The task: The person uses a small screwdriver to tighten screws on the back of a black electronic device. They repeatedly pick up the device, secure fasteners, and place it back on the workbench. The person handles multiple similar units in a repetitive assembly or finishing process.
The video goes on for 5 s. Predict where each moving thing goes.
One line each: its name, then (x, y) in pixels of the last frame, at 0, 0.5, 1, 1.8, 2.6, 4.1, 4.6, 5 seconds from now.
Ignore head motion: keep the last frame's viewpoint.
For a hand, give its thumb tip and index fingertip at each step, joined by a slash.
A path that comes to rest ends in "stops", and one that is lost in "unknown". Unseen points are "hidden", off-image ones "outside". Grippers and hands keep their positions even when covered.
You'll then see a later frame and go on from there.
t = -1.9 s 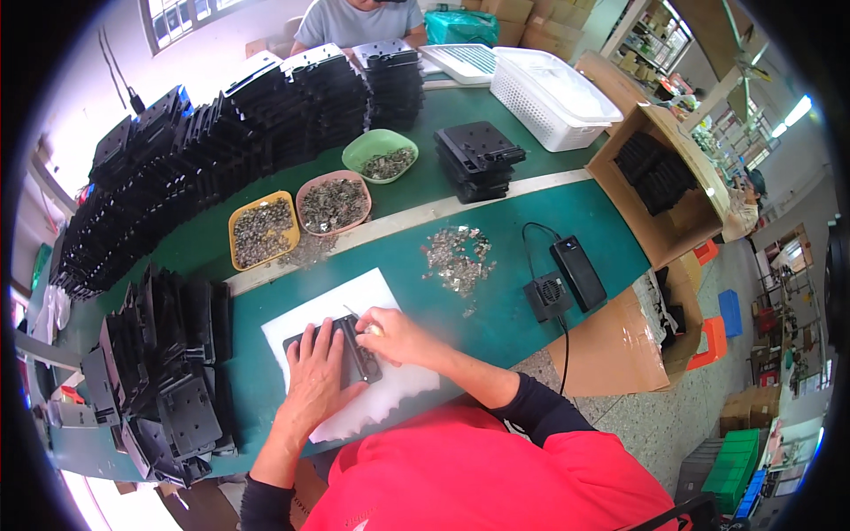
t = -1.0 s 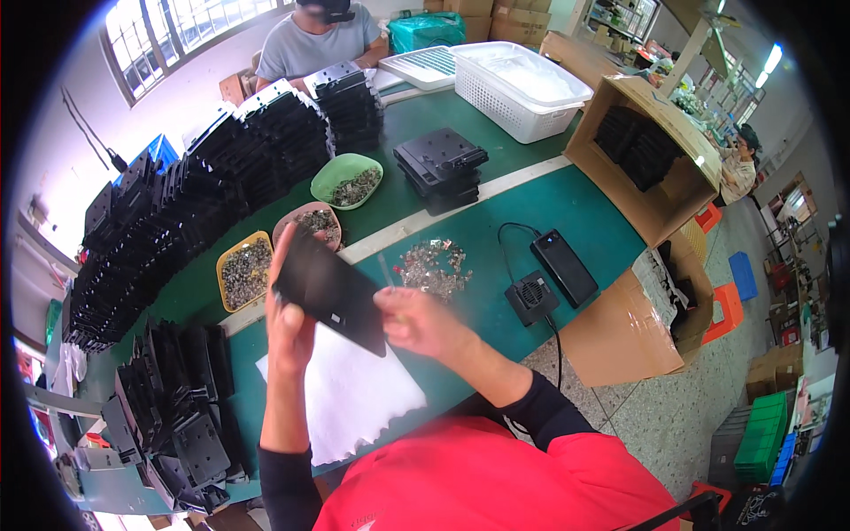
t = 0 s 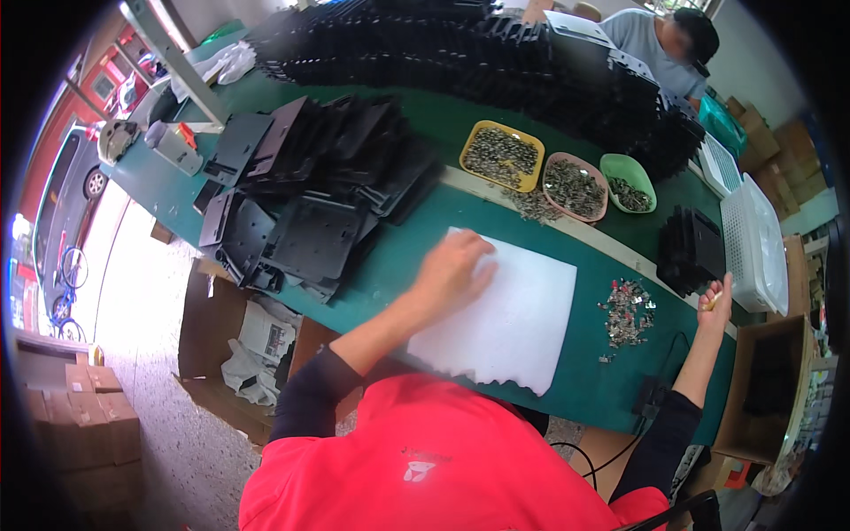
black plastic panel: (316, 239) (322, 233) (405, 275) (525, 329) (509, 318) (520, 317) stops
small yellow-handled screwdriver: (715, 300) (605, 261) (634, 285) (578, 323) (567, 332) (571, 293) (564, 280) (562, 285)
left hand: (490, 266)/(489, 252) (340, 251)/(315, 215) (363, 289)/(361, 259) (538, 316)/(544, 306) (538, 332)/(554, 318) (514, 306)/(510, 265) (519, 310)/(523, 274) (521, 312)/(523, 275)
right hand: (728, 272)/(720, 281) (595, 248)/(589, 254) (622, 287)/(625, 284) (561, 314)/(567, 312) (558, 315)/(553, 320) (555, 293)/(558, 302) (555, 282)/(560, 288) (552, 283)/(560, 286)

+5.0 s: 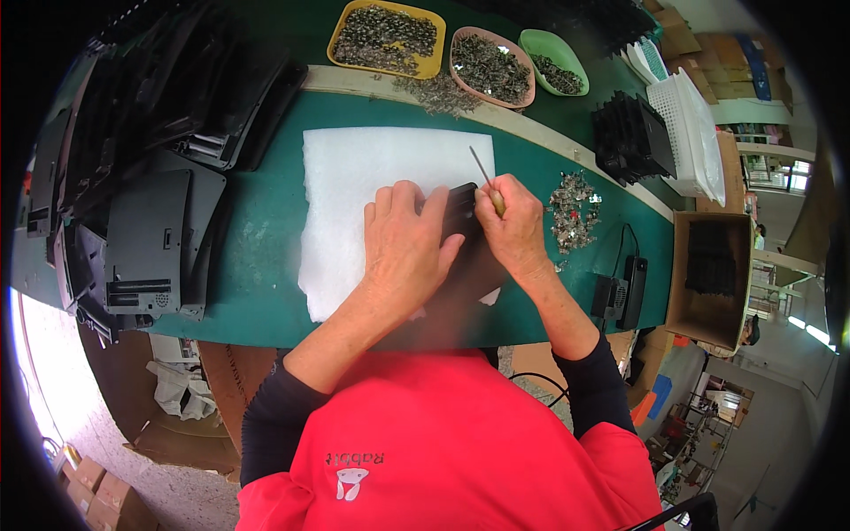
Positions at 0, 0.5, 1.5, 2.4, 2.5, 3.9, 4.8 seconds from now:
small yellow-handled screwdriver: (493, 192) (495, 195) (504, 197) (502, 194) (502, 194) (484, 218) (481, 221)
white foam sheet: (398, 220) (398, 220) (398, 220) (398, 220) (398, 220) (398, 220) (394, 244)
right hand: (480, 192)/(490, 194) (478, 193)/(487, 197) (483, 192)/(489, 199) (472, 194)/(483, 200) (470, 193)/(482, 197) (495, 239)/(487, 203) (490, 248)/(480, 208)

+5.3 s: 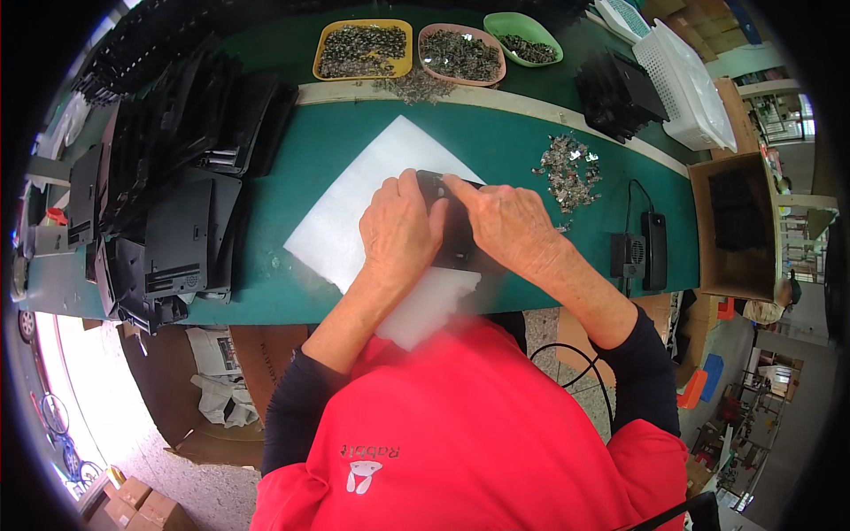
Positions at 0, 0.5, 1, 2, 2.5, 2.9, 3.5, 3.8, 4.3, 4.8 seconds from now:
small yellow-handled screwdriver: (465, 199) (456, 206) (443, 200) (465, 205) (469, 199) (463, 200) (463, 178) (458, 184) (453, 186) (442, 192)
left hand: (438, 206)/(411, 173) (437, 207)/(414, 176) (441, 209)/(428, 197) (444, 212)/(414, 173) stops
right hand: (476, 207)/(458, 178) (465, 218)/(448, 181) (442, 209)/(442, 202) (468, 215)/(456, 179) (481, 207)/(456, 181) (466, 212)/(458, 191) (468, 192)/(458, 187) (465, 194)/(452, 184) (467, 193)/(443, 178) (448, 204)/(449, 199)

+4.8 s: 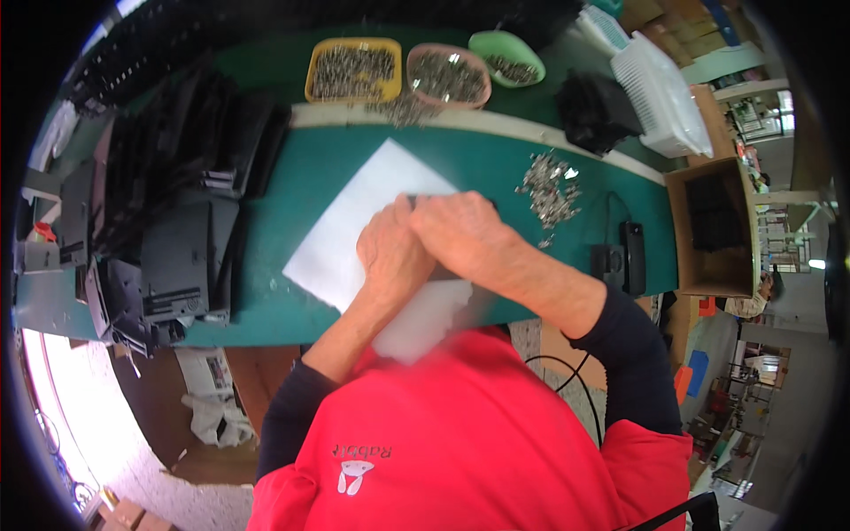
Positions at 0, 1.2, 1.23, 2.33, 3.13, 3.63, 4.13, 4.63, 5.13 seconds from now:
black plastic panel: (445, 239) (407, 243) (408, 243) (399, 224) stops
small yellow-handled screwdriver: (430, 212) (462, 102) (469, 104) (469, 186) (448, 216) (450, 185) (445, 182) (450, 191) (445, 202)
white foam sheet: (386, 248) (386, 248) (386, 248) (406, 254) stops
left hand: (431, 232)/(407, 196) (413, 207)/(408, 181) (411, 206)/(402, 180) (398, 183)/(399, 172) (405, 183)/(407, 172) stops
right hand: (436, 224)/(436, 219) (447, 107)/(450, 106) (449, 110)/(451, 109) (454, 198)/(454, 190) (454, 206)/(456, 201) (453, 196)/(452, 193) (447, 191)/(454, 190) (452, 194)/(453, 188) (452, 196)/(455, 194)

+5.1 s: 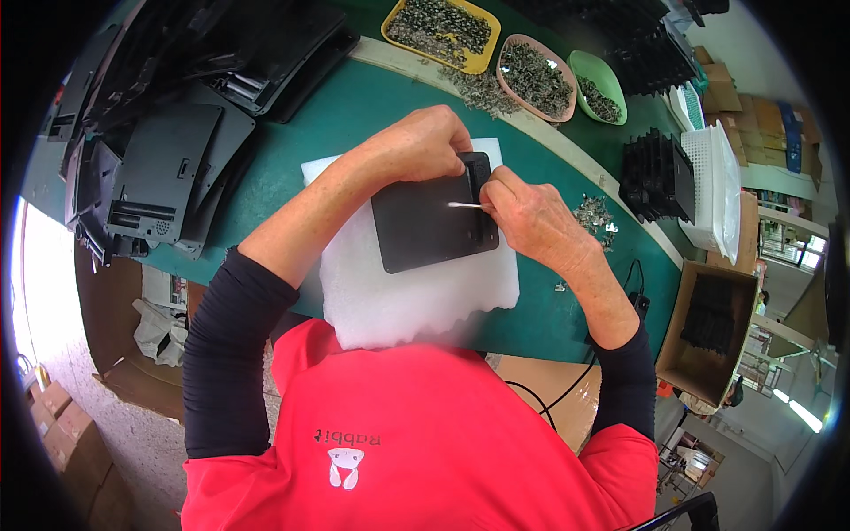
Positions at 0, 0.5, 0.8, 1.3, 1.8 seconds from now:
small yellow-handled screwdriver: (486, 207) (511, 174) (496, 76) (471, 64) (495, 49)
right hand: (496, 204)/(500, 204) (488, 196)/(506, 188) (480, 75)/(480, 71) (465, 67)/(464, 68) (473, 56)/(469, 62)

